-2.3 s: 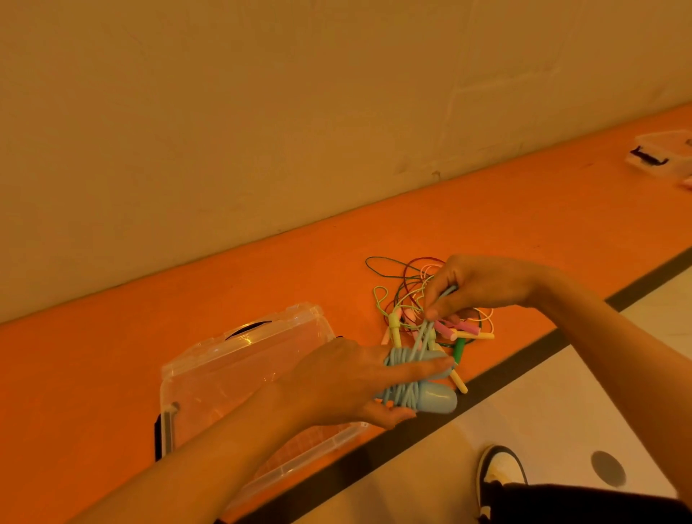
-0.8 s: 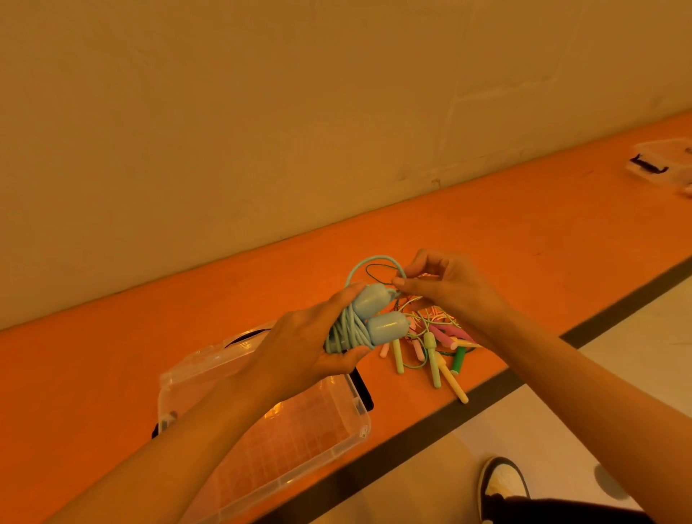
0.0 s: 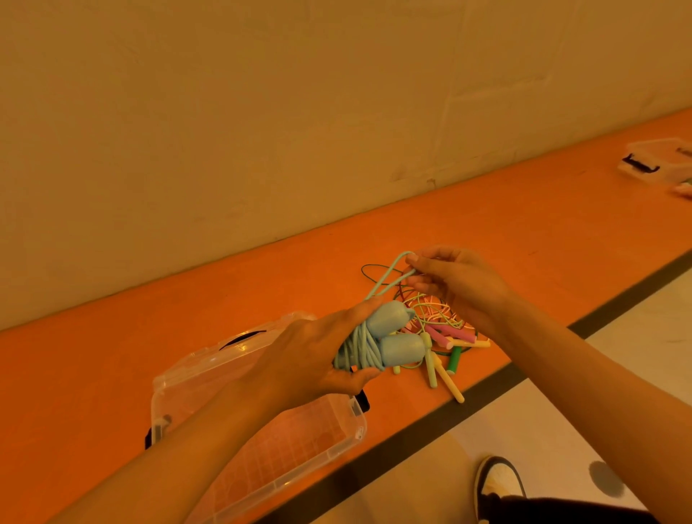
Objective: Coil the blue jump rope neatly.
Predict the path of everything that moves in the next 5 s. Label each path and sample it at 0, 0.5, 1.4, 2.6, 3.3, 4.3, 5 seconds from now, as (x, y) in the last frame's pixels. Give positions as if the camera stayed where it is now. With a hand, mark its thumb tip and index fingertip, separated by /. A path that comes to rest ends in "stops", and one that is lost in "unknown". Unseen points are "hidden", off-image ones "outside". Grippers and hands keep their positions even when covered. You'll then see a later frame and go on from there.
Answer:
blue jump rope: (370, 340) (355, 319) (344, 314) (350, 313) (349, 311) (353, 315) (352, 319)
left hand: (376, 368)/(378, 294) (370, 343)/(359, 273) (356, 334)/(346, 269) (363, 338)/(351, 268) (360, 331)/(346, 266) (366, 336)/(356, 273) (364, 341)/(356, 275)
right hand: (408, 261)/(406, 262) (391, 281)/(394, 277) (383, 282)/(365, 286) (382, 278)/(375, 265) (385, 275)/(371, 273) (386, 283)/(380, 296) (389, 289)/(378, 256)

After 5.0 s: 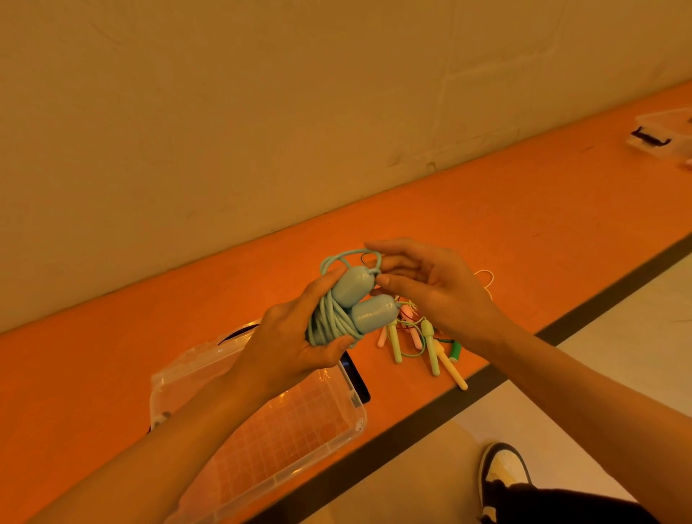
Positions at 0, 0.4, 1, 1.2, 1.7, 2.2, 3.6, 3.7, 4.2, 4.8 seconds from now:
blue jump rope: (341, 313) (342, 315) (353, 326) (355, 326) (350, 321) (350, 323) (364, 302) (362, 302) (348, 295) (355, 309)
left hand: (354, 336)/(343, 266) (355, 336)/(348, 269) (365, 349)/(361, 282) (367, 348)/(365, 282) (360, 342)/(356, 277) (363, 349)/(353, 274) (373, 329)/(362, 258) (373, 327)/(362, 259) (359, 316)/(350, 250) (364, 326)/(354, 268)
right hand: (380, 279)/(367, 245) (380, 277)/(366, 254) (392, 281)/(370, 259) (397, 285)/(374, 268) (386, 294)/(376, 276) (382, 301)/(371, 262) (396, 274)/(403, 206) (401, 275)/(406, 202) (408, 267)/(399, 228) (426, 254)/(418, 248)

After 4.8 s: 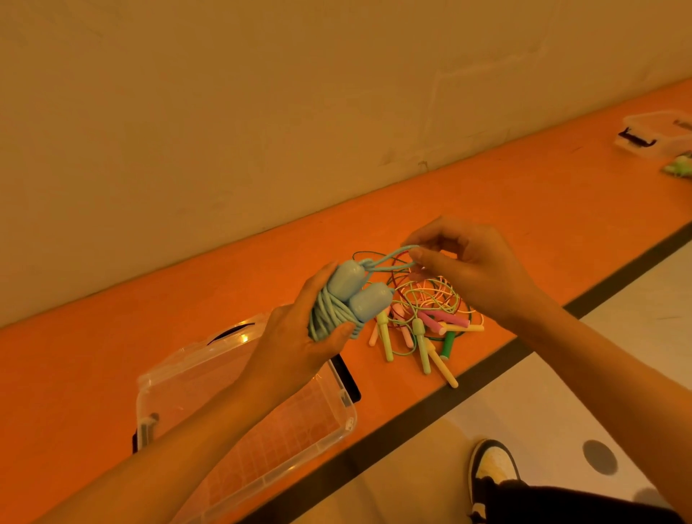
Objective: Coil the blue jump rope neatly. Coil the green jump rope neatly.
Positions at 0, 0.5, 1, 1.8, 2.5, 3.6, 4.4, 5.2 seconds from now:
blue jump rope: (339, 308) (347, 324) (407, 361) (404, 415) (391, 426) stops
light green jump rope: (403, 323) (403, 323) (403, 323) (403, 323) (403, 323) (403, 323) (409, 309) (410, 309)
left hand: (351, 325)/(340, 266) (366, 340)/(343, 282) (414, 375)/(387, 325) (407, 425)/(387, 393) (396, 433)/(372, 407) (417, 369)/(399, 345) (398, 317)/(384, 299) (394, 338)/(391, 311)
right hand: (413, 253)/(405, 246) (409, 275)/(401, 265) (422, 376)/(428, 336) (411, 418)/(412, 394) (397, 434)/(399, 410) (447, 351)/(452, 332) (412, 325)/(417, 311) (409, 330)/(414, 317)

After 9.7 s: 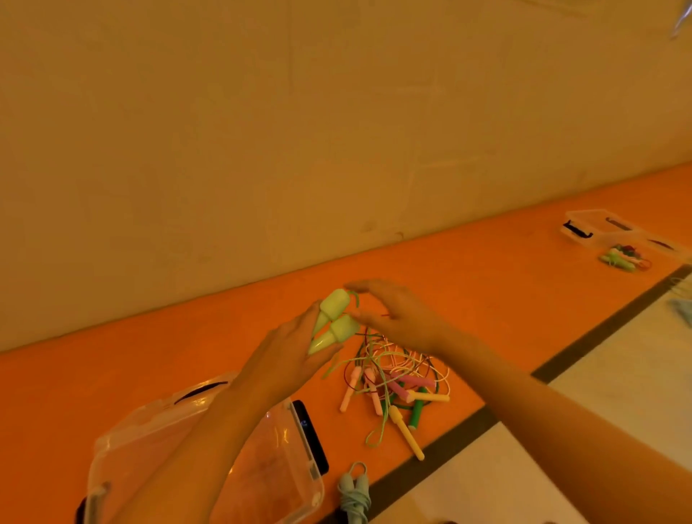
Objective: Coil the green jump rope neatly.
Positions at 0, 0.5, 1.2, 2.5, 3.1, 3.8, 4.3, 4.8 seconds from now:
light green jump rope: (331, 325) (357, 365) (353, 367) (334, 339) (318, 337) (272, 323) (344, 382) (402, 432)
left hand: (345, 342)/(323, 296) (367, 390)/(358, 334) (355, 396)/(340, 339) (342, 344)/(336, 344) (330, 348)/(315, 338) (289, 328)/(264, 326) (351, 390)/(332, 383) (404, 464)/(388, 421)
right hand: (353, 312)/(346, 288) (357, 350)/(358, 334) (383, 347)/(376, 350) (339, 395)/(334, 416) (356, 402)/(356, 411) (387, 391)/(396, 404) (417, 327)/(417, 329) (410, 333)/(410, 336)

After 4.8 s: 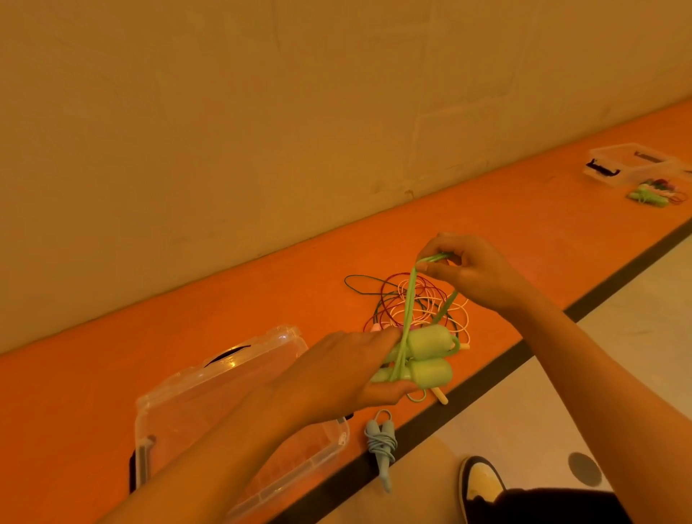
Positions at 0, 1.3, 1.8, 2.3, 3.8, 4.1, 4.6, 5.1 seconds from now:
light green jump rope: (413, 359) (405, 356) (353, 313) (291, 274) (416, 372) (405, 362) (354, 316) (393, 364)
left hand: (416, 385)/(399, 350) (402, 382)/(412, 301) (361, 335)/(355, 269) (303, 279)/(289, 247) (430, 409)/(453, 334) (409, 392)/(425, 315) (358, 344)/(359, 268) (390, 389)/(414, 322)
right hand: (416, 266)/(416, 269) (444, 275)/(443, 281) (444, 294)/(434, 300) (390, 347)/(381, 358) (382, 286)/(395, 300) (415, 290)/(422, 299) (434, 297)/(426, 295) (430, 238)/(427, 250)

